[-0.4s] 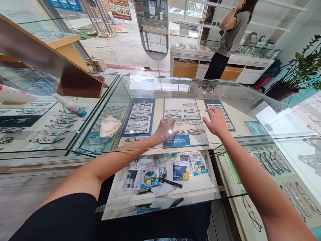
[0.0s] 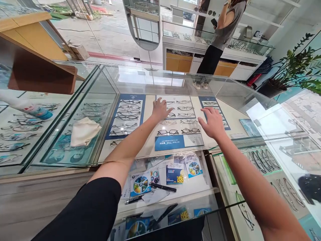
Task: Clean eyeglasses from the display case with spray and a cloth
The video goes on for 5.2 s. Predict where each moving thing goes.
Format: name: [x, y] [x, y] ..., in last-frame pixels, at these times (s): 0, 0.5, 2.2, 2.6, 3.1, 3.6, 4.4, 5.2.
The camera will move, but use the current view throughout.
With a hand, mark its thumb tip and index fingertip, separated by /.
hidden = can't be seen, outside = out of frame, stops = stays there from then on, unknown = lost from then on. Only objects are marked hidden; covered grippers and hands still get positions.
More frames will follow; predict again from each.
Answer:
brown thin-rimmed eyeglasses: [118, 143] [118, 143] [121, 147] [127, 152] [156, 203] [164, 139] [160, 145] [160, 145]
left hand: [171, 108]/[168, 106] [173, 105]/[168, 107] [128, 145]/[128, 146] [127, 151]/[127, 152] [152, 197]/[148, 200] [159, 137]/[156, 138] [144, 188]/[138, 193] [128, 139]/[130, 138]

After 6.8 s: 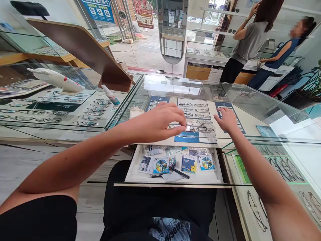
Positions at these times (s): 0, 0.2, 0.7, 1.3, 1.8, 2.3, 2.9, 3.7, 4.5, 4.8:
thin metal-frame eyeglasses: [189, 127] [187, 115] [186, 117] [182, 117] stops
black-rimmed eyeglasses: [156, 113] [156, 113] [156, 113] [156, 113] [156, 113] [156, 113] [158, 119] [161, 127] [181, 121] [189, 102]
left hand: [185, 130]/[183, 134] [187, 116]/[184, 119] [184, 117]/[181, 120] [186, 140]/[181, 142] [161, 129]/[159, 132] unknown

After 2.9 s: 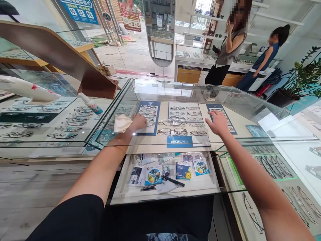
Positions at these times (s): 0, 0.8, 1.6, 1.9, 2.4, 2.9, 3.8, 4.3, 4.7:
black-rimmed eyeglasses: [148, 126] [151, 135] [172, 128] [179, 108] [177, 109] [176, 110] stops

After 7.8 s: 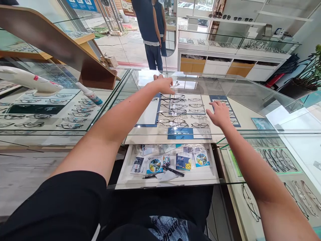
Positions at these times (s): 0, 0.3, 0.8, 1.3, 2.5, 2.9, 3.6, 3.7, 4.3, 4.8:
light wire-frame eyeglasses: [175, 87] [176, 90] [175, 92] [174, 95] stops
dark thin-rimmed eyeglasses: [150, 100] [150, 100] [150, 100] [150, 100] [150, 100] [149, 101] [154, 117] [154, 126] [175, 145] [177, 81]
left hand: [174, 94]/[172, 87] [179, 90]/[177, 88] [177, 92]/[176, 90] [187, 153]/[186, 155] [157, 102]/[151, 101] [157, 105]/[153, 104] [160, 126]/[157, 119] [160, 136]/[158, 128] [166, 177]/[175, 151] [183, 84]/[177, 86]

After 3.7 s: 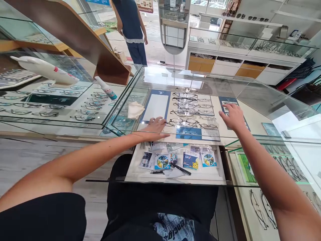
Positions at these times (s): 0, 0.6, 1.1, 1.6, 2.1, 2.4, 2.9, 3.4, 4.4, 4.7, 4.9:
white drawer with cards and pens: [176, 163] [176, 163] [176, 163] [176, 163] [176, 163] [176, 163] [176, 163] [176, 163] [176, 149] stops
hinged glass case door: [176, 163] [176, 163] [176, 163] [176, 163] [176, 163] [177, 163] [177, 157] [175, 146] [176, 138] stops
dark thin-rimmed eyeglasses: [163, 123] [194, 147] [191, 79] [187, 86] stops
left hand: [169, 134]/[167, 126] [184, 176]/[190, 150] [197, 83]/[189, 85] [196, 84]/[187, 87] [180, 131]/[175, 134] [151, 167]/[149, 173] [134, 155]/[134, 163] [140, 132]/[141, 135] [158, 143]/[149, 132] [158, 140]/[152, 132] [158, 140]/[153, 133]

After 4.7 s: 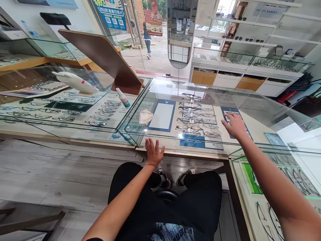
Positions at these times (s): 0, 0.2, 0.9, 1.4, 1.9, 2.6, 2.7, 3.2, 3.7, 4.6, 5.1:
thin metal-frame eyeglasses: [190, 120] [190, 120] [190, 120] [190, 120] [191, 120] [190, 117] [190, 115] [188, 93] [169, 81] [172, 87] [164, 80]
left hand: [163, 146]/[157, 138] [163, 146]/[159, 139] [170, 142]/[171, 142] [190, 125]/[190, 127] [190, 121]/[189, 123] [189, 116]/[188, 118] [189, 116]/[188, 119] [188, 92]/[185, 95] [168, 78]/[167, 84] [172, 83]/[169, 87] [164, 76]/[161, 80]
right hand: [222, 119]/[224, 115] [222, 119]/[224, 115] [222, 119]/[223, 115] [221, 119]/[222, 115] [221, 118]/[223, 114] [221, 118]/[222, 114] [221, 119]/[222, 114] [222, 120]/[223, 116] [218, 112]/[218, 111] [171, 86]/[174, 93] [179, 89]/[179, 92]

